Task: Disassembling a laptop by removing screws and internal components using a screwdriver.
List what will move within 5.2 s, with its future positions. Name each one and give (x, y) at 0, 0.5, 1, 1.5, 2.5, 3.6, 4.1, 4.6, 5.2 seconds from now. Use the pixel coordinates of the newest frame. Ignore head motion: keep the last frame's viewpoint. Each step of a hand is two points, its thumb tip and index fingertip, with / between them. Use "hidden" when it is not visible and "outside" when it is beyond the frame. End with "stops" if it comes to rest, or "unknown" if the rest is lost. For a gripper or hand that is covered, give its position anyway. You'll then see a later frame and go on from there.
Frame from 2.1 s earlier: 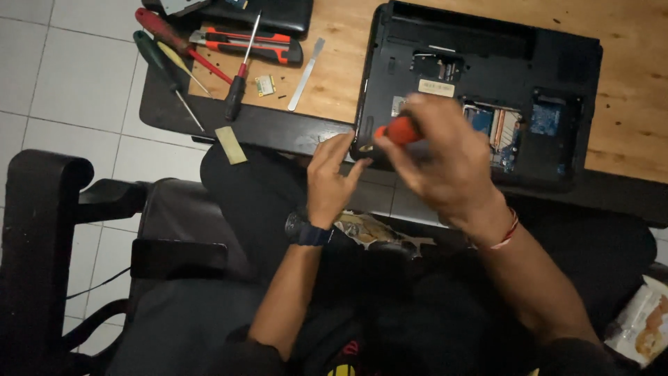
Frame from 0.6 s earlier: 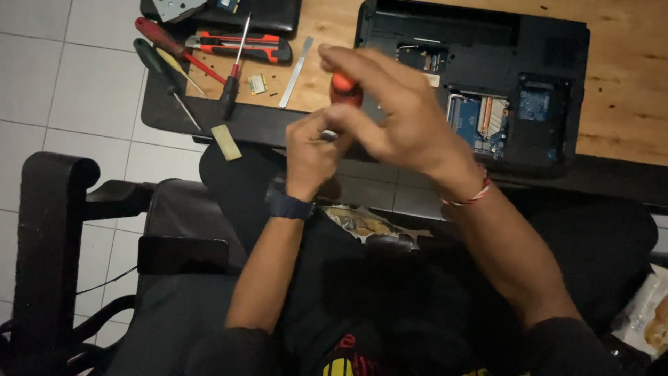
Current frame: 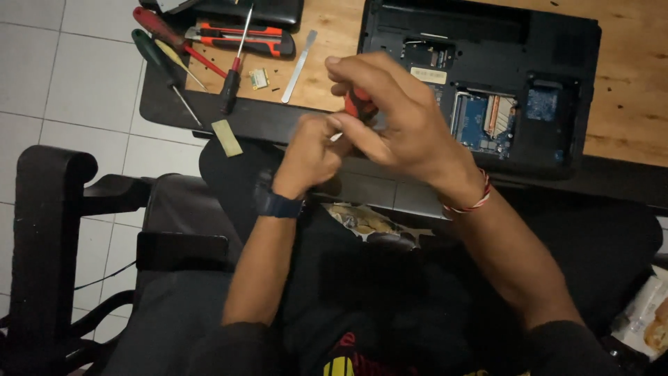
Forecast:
orange and black screwdriver: (357, 107) (344, 100) (340, 101) (322, 106) (267, 116) (598, 121) outside outside outside
left hand: (348, 135)/(334, 148) (352, 130)/(354, 130) (350, 128)/(345, 137) (353, 119)/(343, 130) (304, 120)/(312, 123) (486, 197)/(494, 158) (454, 148)/(433, 98) (453, 149)/(434, 104) (554, 116)/(548, 88)
right hand: (333, 112)/(332, 63) (333, 109)/(341, 56) (337, 117)/(345, 56) (366, 132)/(358, 85) (558, 101)/(552, 110) (580, 113)/outside outside outside outside

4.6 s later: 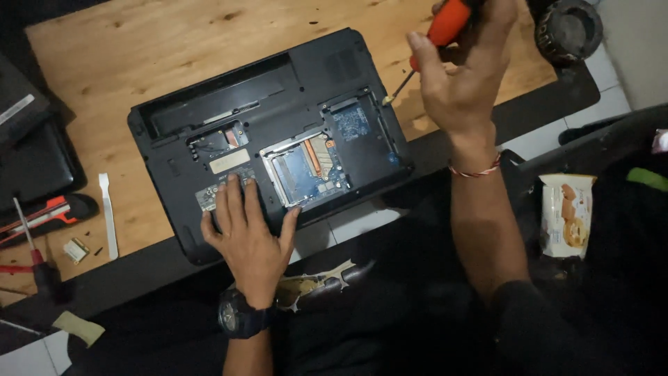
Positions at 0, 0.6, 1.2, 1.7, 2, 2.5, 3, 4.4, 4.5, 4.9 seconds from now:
orange and black screwdriver: (428, 47) (421, 61) (415, 64) (408, 62) (406, 63) (408, 59) (401, 59) (342, 41) (360, 41) (325, 41)
left hand: (296, 208)/(251, 181) (349, 144)/(334, 117) (412, 81)/(403, 84) (403, 83)/(405, 88) (407, 84)/(411, 81) (407, 79)/(413, 77) (395, 81)/(399, 77) (302, 101)/(286, 56) (267, 175)/(258, 150) unknown
right hand: (414, 30)/outside (405, 18)/(454, 7) (407, 23)/(416, 25) (387, 26)/(414, 15) (388, 31)/(413, 20) (392, 29)/(416, 17) (387, 48)/(423, 3) (341, 29)/outside (362, 13)/outside (330, 16)/outside

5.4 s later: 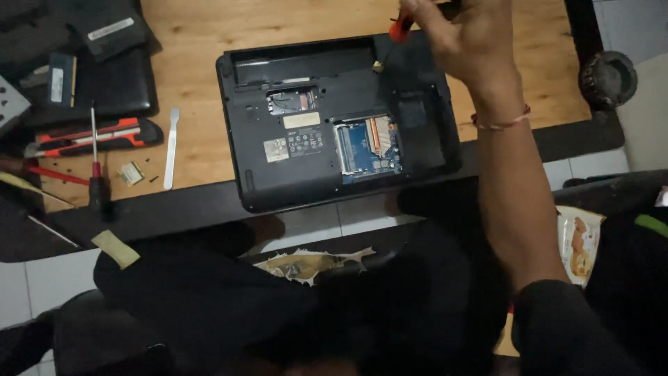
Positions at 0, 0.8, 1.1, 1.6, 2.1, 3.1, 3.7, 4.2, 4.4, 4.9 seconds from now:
orange and black screwdriver: (402, 25) (416, 37) (412, 41) (417, 36) (416, 34) (412, 27) (431, 21) (421, 25) (417, 27) (415, 19)
left hand: (563, 317)/(533, 325) (365, 265)/(359, 259) (357, 269)/(351, 256) (332, 243)/(325, 240) (304, 209)/(276, 178) (309, 206)/(277, 180) (309, 207)/(276, 179) (301, 207)/(275, 181) stops
right hand: outside/(407, 1) (417, 2)/(421, 18) (417, 2)/(413, 3) outside/(429, 3) (420, 6)/(425, 0) (411, 8)/outside outside unknown

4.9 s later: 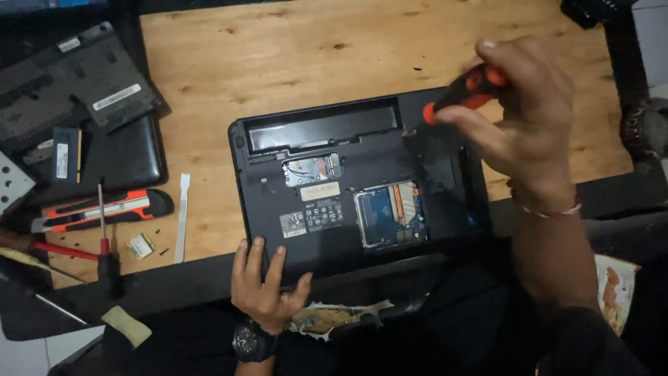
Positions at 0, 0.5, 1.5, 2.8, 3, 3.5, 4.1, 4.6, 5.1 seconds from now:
orange and black screwdriver: (444, 104) (445, 105) (449, 141) (493, 112) (458, 122) (454, 107) (451, 107) (453, 106) (479, 98)
left hand: (308, 272)/(282, 250) (307, 269)/(281, 248) (371, 200)/(373, 212) (333, 232)/(326, 213) (282, 241)/(266, 225) (271, 249)/(241, 231) (266, 250)/(240, 235) stops
right hand: (439, 118)/(483, 50) (449, 102)/(481, 53) (497, 114)/(524, 80) (513, 100)/(581, 63) (454, 114)/(495, 76) (452, 97)/(466, 50) (456, 81)/(476, 54) (451, 75)/(476, 43) (474, 74)/(552, 41)

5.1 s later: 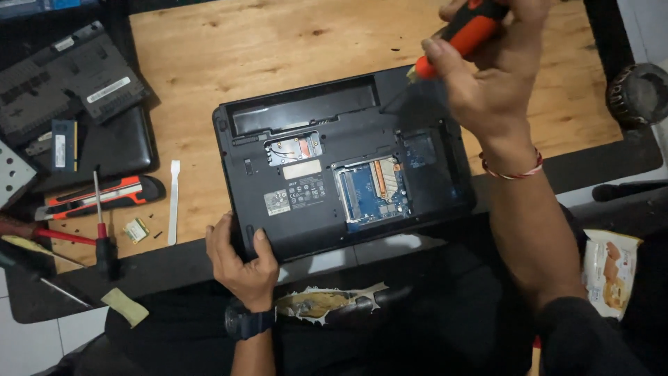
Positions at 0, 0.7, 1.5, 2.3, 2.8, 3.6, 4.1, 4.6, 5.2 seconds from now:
orange and black screwdriver: (434, 59) (441, 116) (561, 75) (310, 106) (325, 114) (329, 101) (326, 94) (331, 92) (326, 87)
left hand: (256, 231)/(228, 219) (359, 198)/(361, 189) (492, 155)/(502, 132) (286, 216)/(264, 199) (286, 214)/(262, 197) (336, 123)/(335, 129) (332, 122)/(334, 118) (335, 123)/(337, 129) (329, 121)/(327, 124)
right hand: (430, 38)/outside (460, 75)/(511, 32) (590, 53)/outside (299, 118)/(292, 73) (306, 97)/(305, 61) (302, 90)/(313, 49) (292, 94)/(309, 39) (295, 91)/(313, 53) (298, 91)/(316, 43)

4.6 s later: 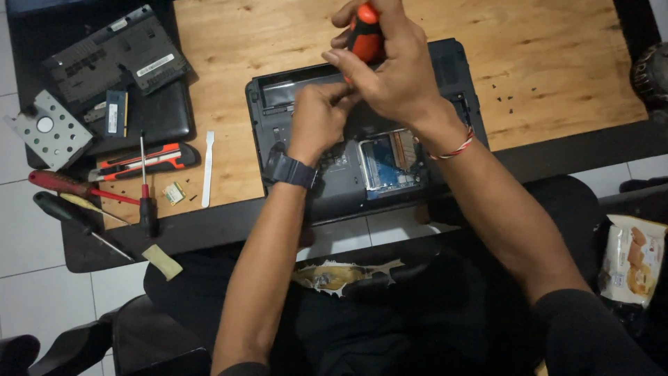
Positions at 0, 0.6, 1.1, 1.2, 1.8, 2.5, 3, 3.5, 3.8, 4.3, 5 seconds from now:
orange and black screwdriver: (359, 59) (354, 54) (335, 44) (327, 47) (301, 40) (358, 86) (364, 98) (356, 108) (354, 95) (337, 99) (335, 92)
left hand: (360, 95)/(362, 101) (354, 93)/(352, 95) (352, 87)/(352, 81) (354, 79)/(348, 81) (342, 70)/(343, 68) (358, 122)/(364, 118) (363, 125)/(364, 130) (364, 129)/(361, 126) (365, 126)/(352, 134) (346, 131)/(338, 144) (352, 124)/(348, 131)
right hand: (328, 51)/(347, 11) (330, 53)/(350, 3) (341, 60)/(357, 4) (363, 48)/(369, 8) (444, 78)/(442, 74) (351, 87)/(372, 31) (336, 85)/(366, 47) (346, 97)/(344, 72) (331, 100)/(336, 48) (327, 103)/(323, 60) (334, 104)/(342, 46)

